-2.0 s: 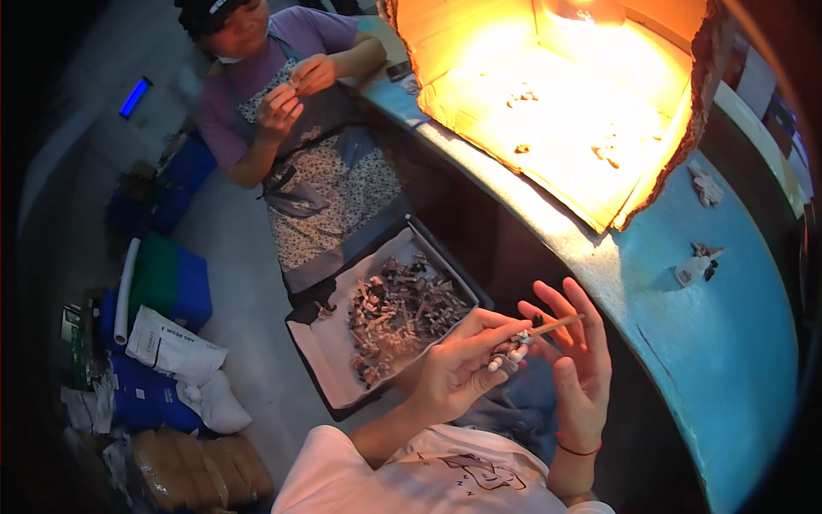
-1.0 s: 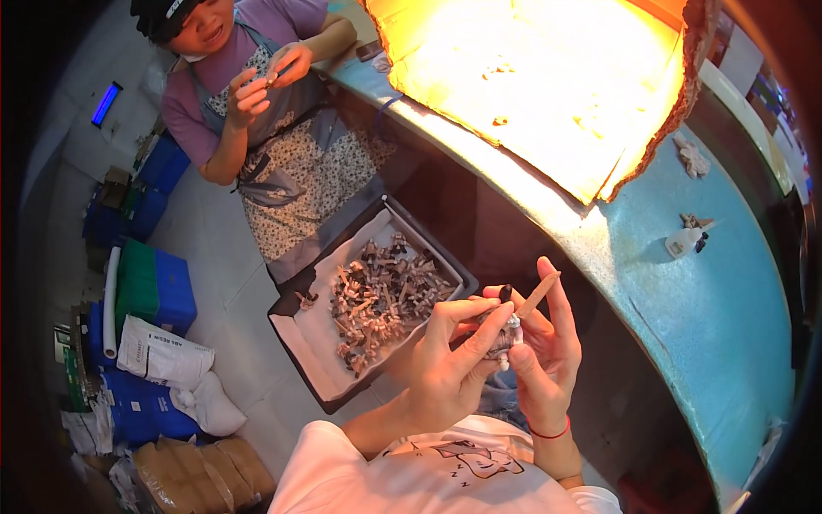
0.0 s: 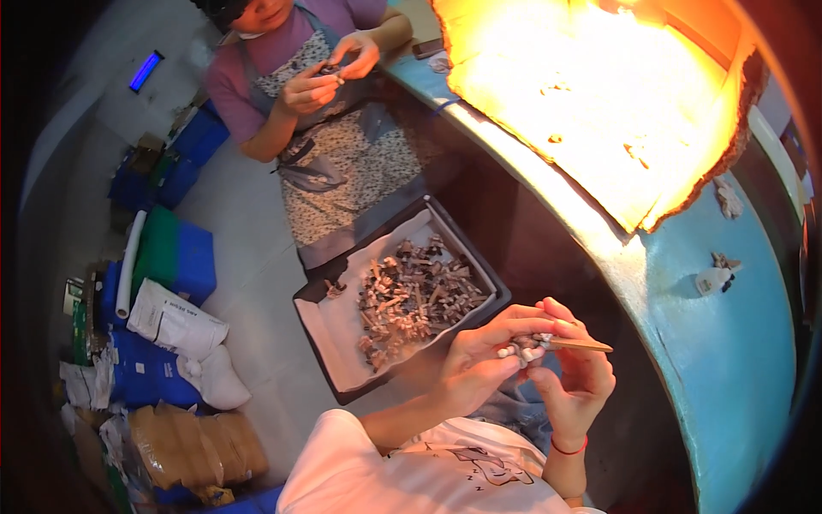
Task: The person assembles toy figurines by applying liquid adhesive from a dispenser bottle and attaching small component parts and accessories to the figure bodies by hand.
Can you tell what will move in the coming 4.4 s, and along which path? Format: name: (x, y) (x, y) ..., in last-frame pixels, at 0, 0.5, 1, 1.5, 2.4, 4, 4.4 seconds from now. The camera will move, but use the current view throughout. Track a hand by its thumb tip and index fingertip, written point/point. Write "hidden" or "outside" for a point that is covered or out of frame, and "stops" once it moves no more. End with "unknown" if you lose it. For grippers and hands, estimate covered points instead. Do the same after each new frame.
gray toy figurine with brown sword: (529, 348) (532, 343) (536, 333) (525, 332) (527, 322) (540, 319) (535, 323)
left hand: (517, 367)/(554, 326) (520, 362)/(549, 322) (527, 355)/(550, 311) (510, 350)/(541, 310) (493, 317)/(534, 299) (512, 314)/(549, 294) (505, 323)/(546, 301)
right hand: (519, 375)/(549, 330) (521, 371)/(549, 321) (540, 364)/(559, 304) (527, 382)/(545, 317) (528, 350)/(546, 299) (550, 339)/(565, 292) (548, 344)/(564, 298)

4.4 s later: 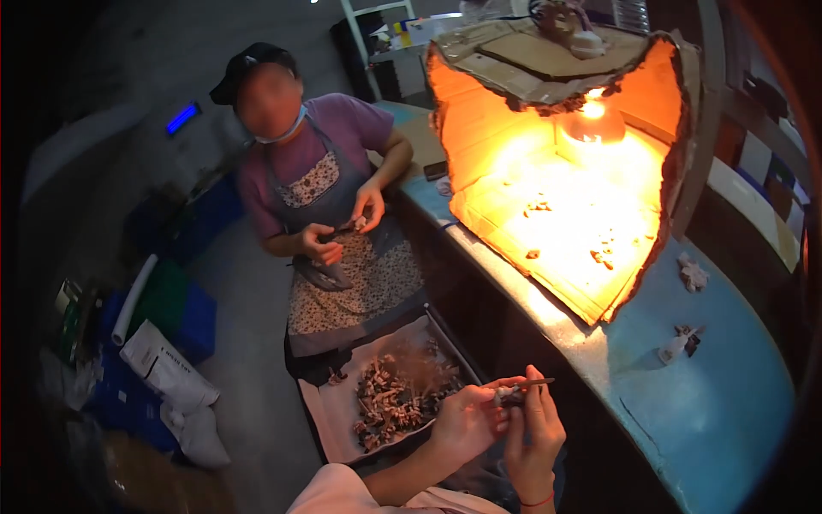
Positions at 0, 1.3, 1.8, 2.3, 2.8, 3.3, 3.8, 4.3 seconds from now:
gray toy figurine with brown sword: (511, 394) (523, 400) (525, 401) (525, 399) (523, 397) (521, 397) (508, 406) (524, 416)
left hand: (487, 394)/(521, 379) (500, 398)/(532, 384) (501, 399)/(534, 385) (502, 398)/(534, 383) (500, 396)/(534, 381) (500, 395)/(530, 381) (484, 404)/(519, 390) (494, 409)/(534, 400)

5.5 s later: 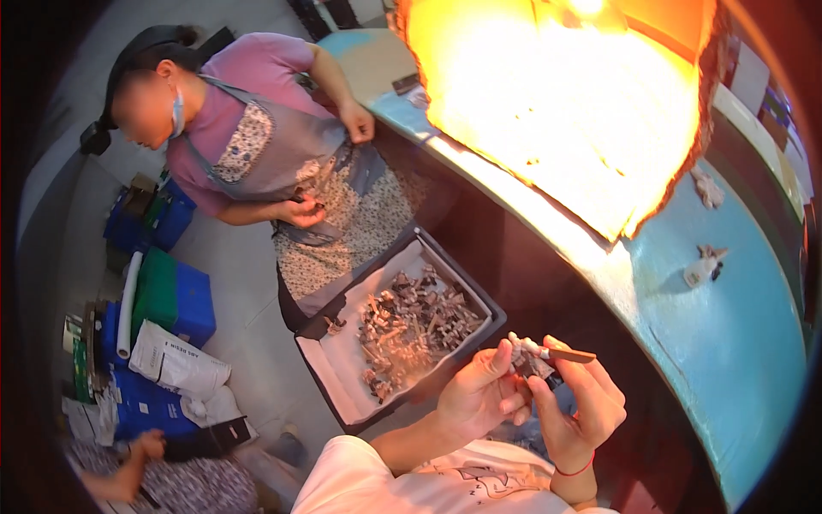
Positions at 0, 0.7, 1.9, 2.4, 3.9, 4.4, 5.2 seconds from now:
gray toy figurine with brown sword: (530, 360) (529, 356) (530, 413) (537, 382) (496, 359) (456, 369) hidden
left hand: (490, 340)/(534, 349) (498, 337)/(537, 346) (489, 397)/(533, 405) (501, 371)/(535, 379) (502, 375)/(503, 337) (462, 382)/(460, 350) (402, 359)/(395, 339)
right hand: (530, 383)/(559, 356) (536, 371)/(546, 349) (535, 427)/(549, 404) (533, 403)/(560, 380) (516, 362)/(526, 321) (467, 377)/(462, 342) (549, 396)/(553, 378)

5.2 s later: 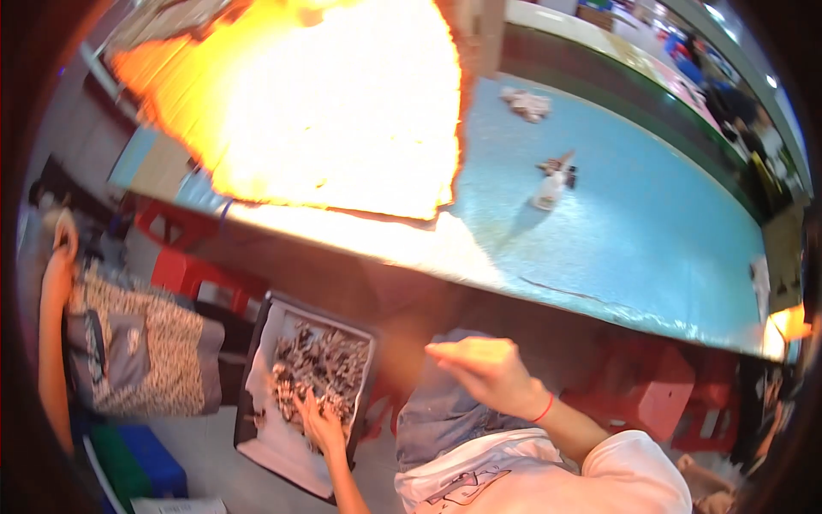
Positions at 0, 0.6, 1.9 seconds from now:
gray toy figurine with brown sword: (557, 168) (535, 172) (489, 326)
left hand: (324, 410)/(308, 396) (373, 364)/(369, 343) (497, 335)/(499, 308)
right hand: (450, 367)/(441, 350) (550, 183)/(553, 177) (590, 291)/(586, 277)

